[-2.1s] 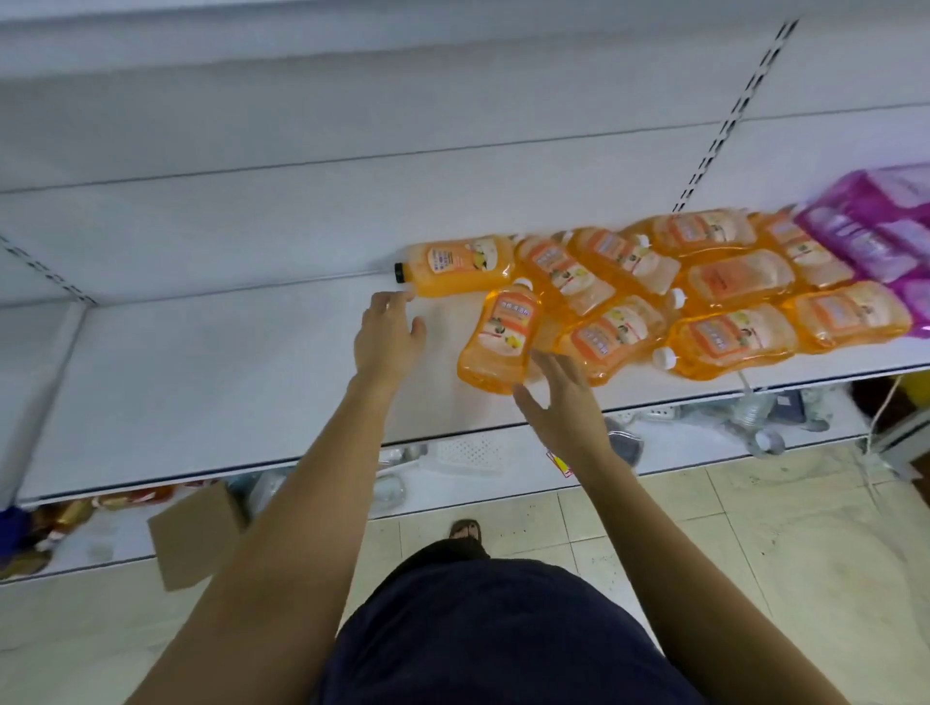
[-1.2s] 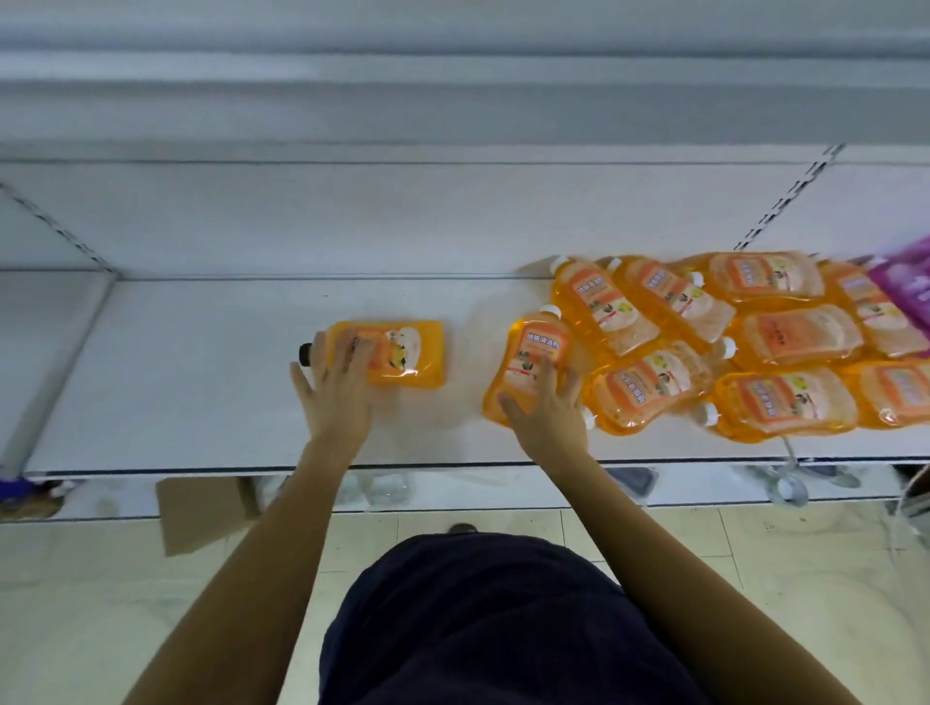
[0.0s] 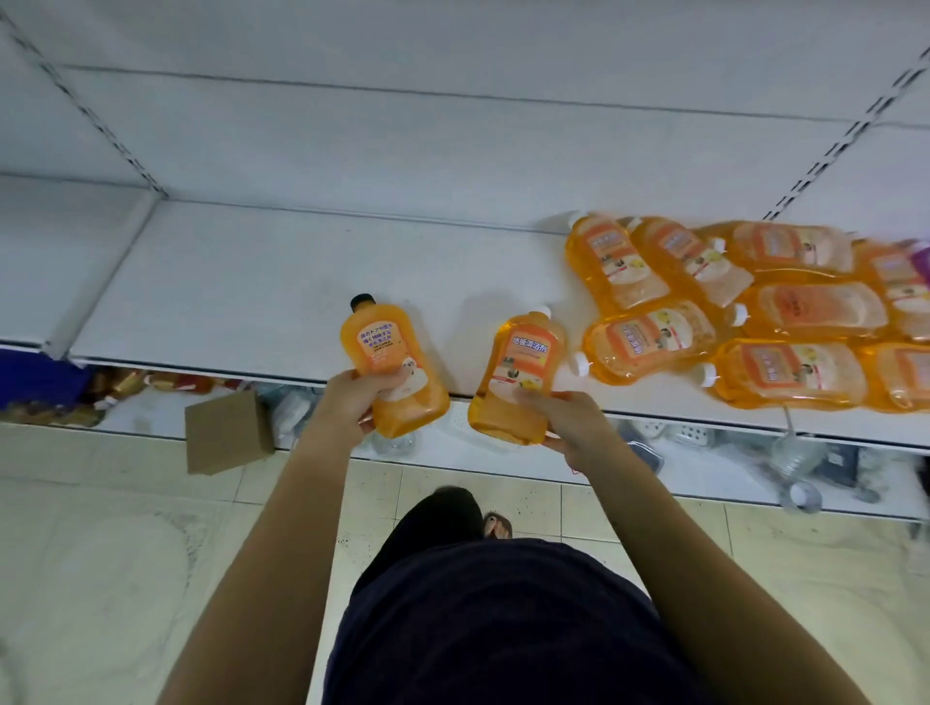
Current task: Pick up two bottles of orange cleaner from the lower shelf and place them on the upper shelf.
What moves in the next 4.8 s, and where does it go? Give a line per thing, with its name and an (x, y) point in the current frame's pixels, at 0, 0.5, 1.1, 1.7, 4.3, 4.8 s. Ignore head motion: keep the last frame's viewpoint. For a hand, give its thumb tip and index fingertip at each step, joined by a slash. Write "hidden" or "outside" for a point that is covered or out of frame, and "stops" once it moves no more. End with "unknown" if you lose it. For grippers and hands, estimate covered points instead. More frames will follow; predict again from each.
orange cleaner bottle with black cap: (392, 366) (285, 342) outside hidden hidden hidden
orange cleaner bottle with white cap: (519, 376) (520, 416) (35, 598) hidden outside outside
left hand: (412, 371)/(395, 365) (316, 369)/(291, 333) outside unknown
right hand: (511, 391)/(526, 390) (512, 456)/(525, 428) (37, 704)/(143, 572) unknown

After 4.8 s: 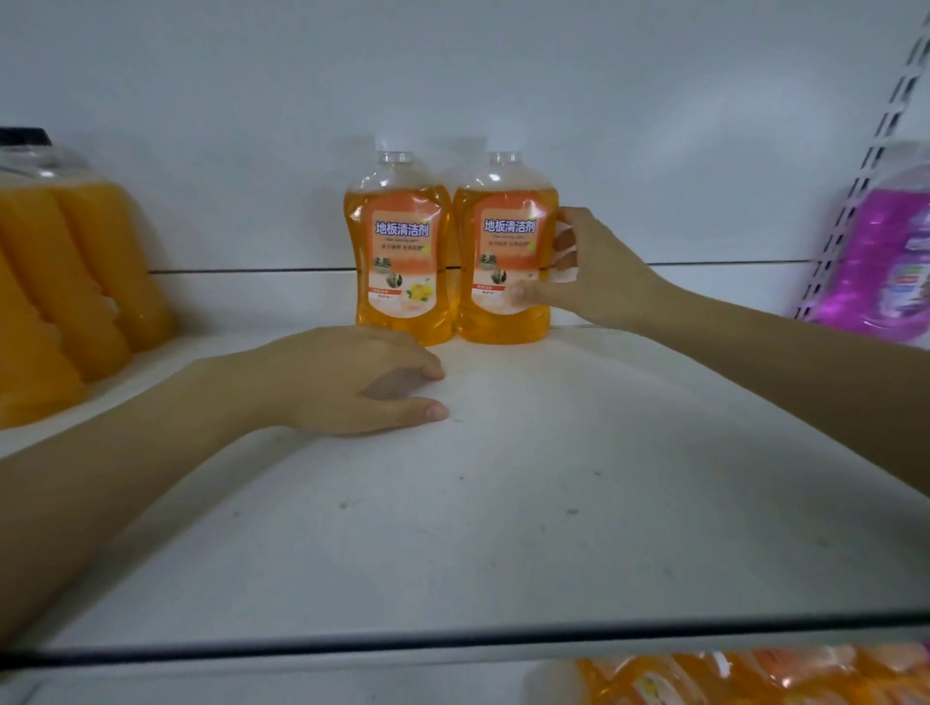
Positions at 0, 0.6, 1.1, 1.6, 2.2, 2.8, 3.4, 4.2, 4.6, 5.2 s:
orange cleaner bottle with white cap: outside outside outside outside outside outside outside outside hidden (415, 287)
orange cleaner bottle with white cap: outside outside outside outside outside outside outside outside hidden (673, 252)
right hand: (505, 287)/(536, 215) outside/(779, 610) outside outside outside outside outside outside unknown

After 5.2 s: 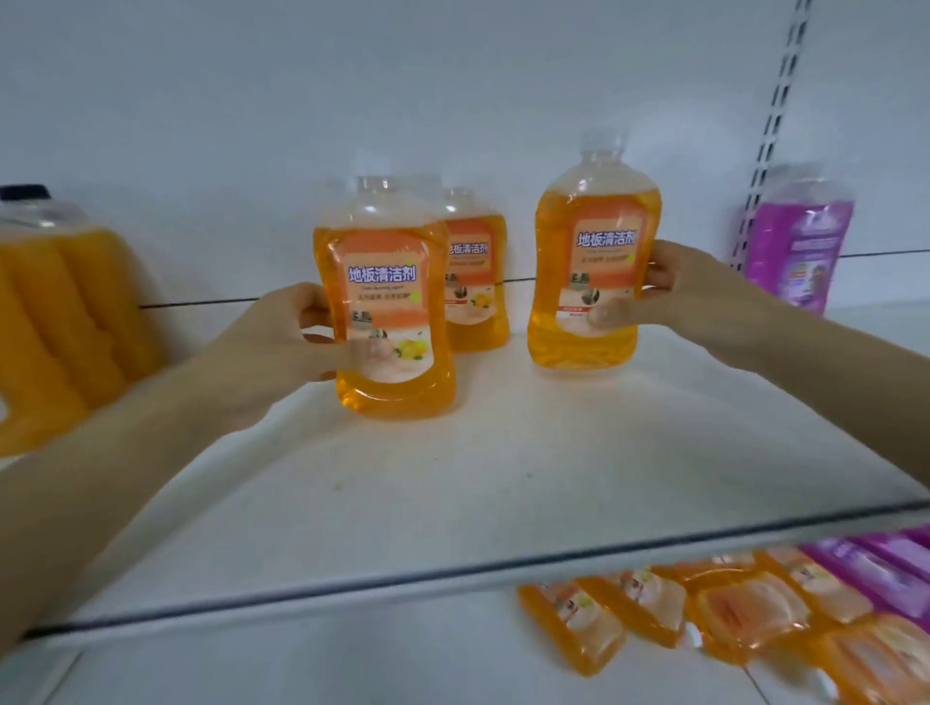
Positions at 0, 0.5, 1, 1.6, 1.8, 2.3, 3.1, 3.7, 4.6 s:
orange cleaner bottle with white cap: (385, 302) (359, 303) (365, 297) stops
orange cleaner bottle with white cap: (593, 262) (552, 266) (551, 267) stops
orange cleaner bottle with white cap: (574, 622) (574, 622) (574, 622) (574, 622) (574, 622) (574, 622) (574, 622) (553, 632) (542, 688)
orange cleaner bottle with white cap: (642, 602) (642, 602) (642, 602) (642, 602) (642, 602) (642, 602) (642, 602) (621, 596) (669, 689)
left hand: (390, 353)/(378, 306) (346, 349)/(341, 304) (354, 342)/(350, 299) (361, 311)/(325, 243) (425, 403)/(399, 342) outside (600, 690)/(577, 636) (570, 692)/(571, 651) (552, 683)/(541, 692)
right hand: (594, 318)/(586, 262) (551, 301)/(550, 266) (551, 300)/(579, 237) (544, 384)/(522, 328) (627, 430)/(599, 365) outside (724, 693)/(728, 643) (632, 658)/(623, 601) outside

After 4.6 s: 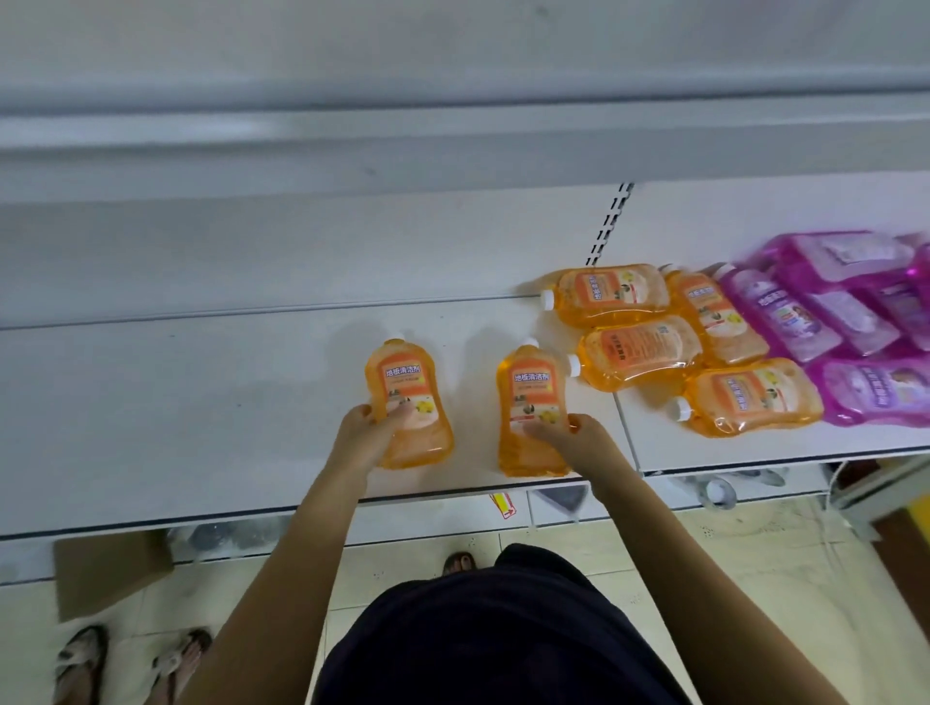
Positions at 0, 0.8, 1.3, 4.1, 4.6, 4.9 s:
orange cleaner bottle with white cap: (407, 403) (376, 568) hidden hidden hidden hidden
orange cleaner bottle with white cap: (532, 410) (665, 641) hidden outside outside outside
left hand: (411, 400)/(404, 406) (387, 664)/(357, 575) unknown
right hand: (521, 425)/(533, 425) outside/(652, 637) unknown

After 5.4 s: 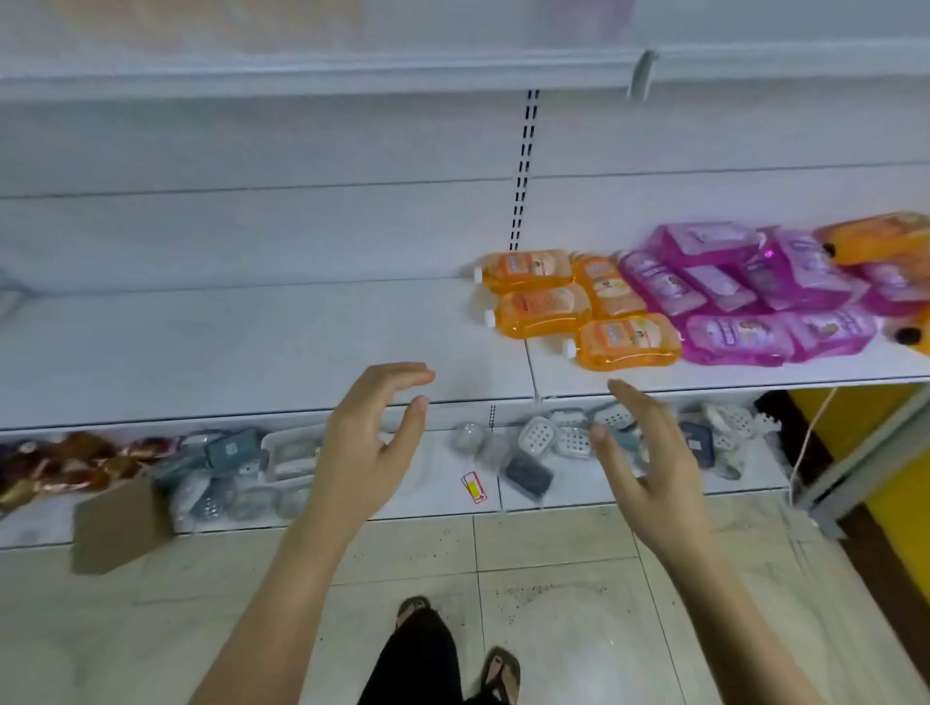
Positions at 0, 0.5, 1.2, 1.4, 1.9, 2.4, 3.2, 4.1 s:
orange cleaner bottle with white cap: (541, 308) (541, 308) (554, 310) (519, 318) (457, 328) (486, 339) (477, 350) (408, 400)
orange cleaner bottle with white cap: (625, 342) (625, 342) (623, 341) (613, 345) (579, 349) (573, 341) (561, 354) (589, 445)
left hand: (420, 395)/(432, 377) (467, 394)/(459, 383) (557, 330)/(540, 287) (524, 336)/(517, 296) (516, 323)/(492, 319) (483, 394)/(495, 357) (473, 337)/(462, 356) (405, 409)/(396, 389)
right hand: (593, 425)/(603, 381) (626, 454)/(647, 430) (625, 363)/(648, 321) (621, 373)/(637, 331) (590, 376)/(608, 350) (563, 359)/(596, 348) (559, 349)/(581, 357) (584, 472)/(594, 457)

